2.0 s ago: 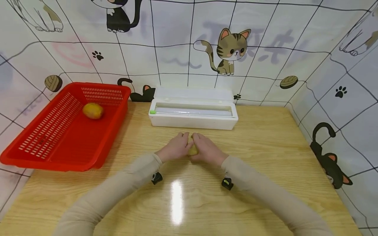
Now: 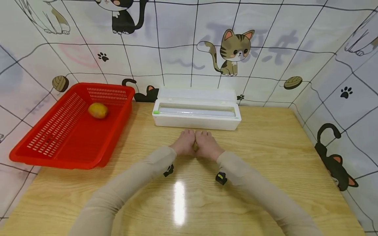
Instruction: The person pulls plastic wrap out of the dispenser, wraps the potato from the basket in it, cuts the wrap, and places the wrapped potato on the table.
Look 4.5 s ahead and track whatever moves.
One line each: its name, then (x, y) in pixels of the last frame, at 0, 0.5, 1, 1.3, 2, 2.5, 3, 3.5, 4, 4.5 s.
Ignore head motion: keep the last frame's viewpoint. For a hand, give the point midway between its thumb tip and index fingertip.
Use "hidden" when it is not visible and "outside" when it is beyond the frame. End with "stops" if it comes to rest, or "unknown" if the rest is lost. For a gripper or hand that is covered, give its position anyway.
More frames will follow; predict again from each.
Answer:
pale potato in plastic wrap: (196, 144) (195, 143) (197, 144) (197, 144) (231, 136) hidden hidden hidden (269, 128) (269, 128)
left hand: (198, 146) (198, 145) (197, 145) (198, 146) (196, 138) (182, 137) (180, 138) (164, 115) (166, 116) (168, 112)
right hand: (196, 146) (197, 145) (198, 144) (201, 145) (233, 137) (270, 121) (269, 125) (245, 117) (233, 118) (232, 116)

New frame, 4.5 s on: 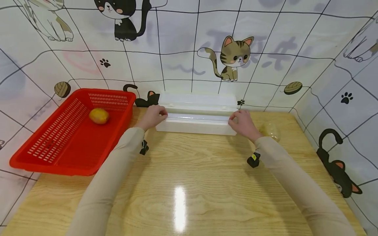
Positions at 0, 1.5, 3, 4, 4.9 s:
clear plastic wrap sheet: (197, 118) (198, 117) (198, 116) (198, 116) (197, 110)
left hand: (169, 116) (169, 112) (168, 111) (168, 111) (168, 99)
right hand: (233, 120) (234, 116) (232, 116) (233, 118) (233, 106)

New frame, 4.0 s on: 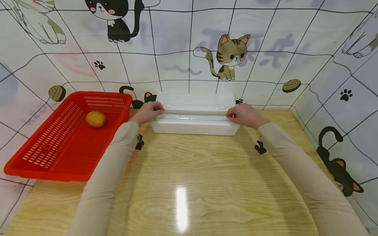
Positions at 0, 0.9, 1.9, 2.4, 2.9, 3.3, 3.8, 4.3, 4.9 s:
clear plastic wrap sheet: (195, 117) (194, 110) (195, 105) (196, 100) (196, 97) (196, 93) (197, 87) (197, 84) (198, 83)
left hand: (165, 112) (165, 100) (161, 87) (160, 79) (157, 72) (156, 66) (154, 56) (152, 48) (149, 44)
right hand: (231, 118) (230, 106) (234, 95) (237, 86) (241, 77) (244, 72) (248, 60) (252, 53) (257, 50)

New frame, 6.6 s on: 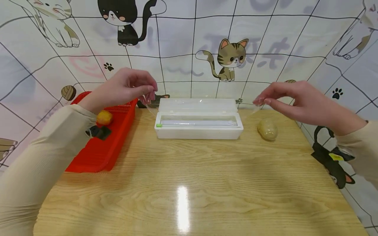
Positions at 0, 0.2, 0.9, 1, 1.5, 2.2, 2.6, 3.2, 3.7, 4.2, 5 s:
golden yellow potato: (103, 118) (103, 118) (103, 118) (103, 118) (103, 118) (103, 118) (103, 118) (103, 118) (103, 118) (107, 111) (113, 101)
clear plastic wrap sheet: (201, 110) (201, 124) (197, 160) (197, 162) (197, 164) (195, 163) (195, 163) (195, 157) stops
left hand: (157, 90) (155, 116) (157, 191) (160, 194) (161, 195) (164, 138) (163, 124) (162, 123) (146, 109) unknown
right hand: (264, 103) (264, 127) (242, 194) (239, 198) (236, 201) (233, 198) (233, 197) (233, 189) (234, 184) (236, 182) (235, 181)

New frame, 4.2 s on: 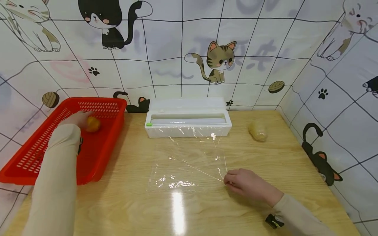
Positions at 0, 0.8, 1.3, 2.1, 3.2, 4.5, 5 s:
golden yellow potato: (92, 117) (98, 107) (170, 148) (190, 161) (187, 158) stops
clear plastic wrap sheet: (188, 159) (188, 159) (189, 158) (190, 153) (188, 152) (187, 148) (187, 148)
right hand: (229, 186) (228, 184) (226, 182) (224, 182) (224, 169) (225, 159) (221, 154)

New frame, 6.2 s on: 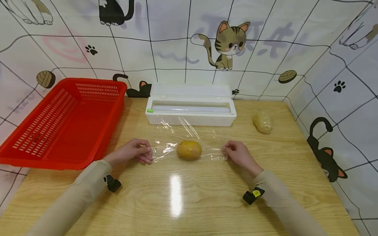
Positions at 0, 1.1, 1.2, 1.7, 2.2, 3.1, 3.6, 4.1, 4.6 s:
left hand: (153, 152) (151, 149) (151, 149) (151, 152) (162, 149) (189, 151) (188, 154) (186, 151) (189, 151)
right hand: (226, 149) (226, 149) (227, 149) (219, 141) (192, 152) (198, 151) (194, 149) (197, 142) (196, 151)

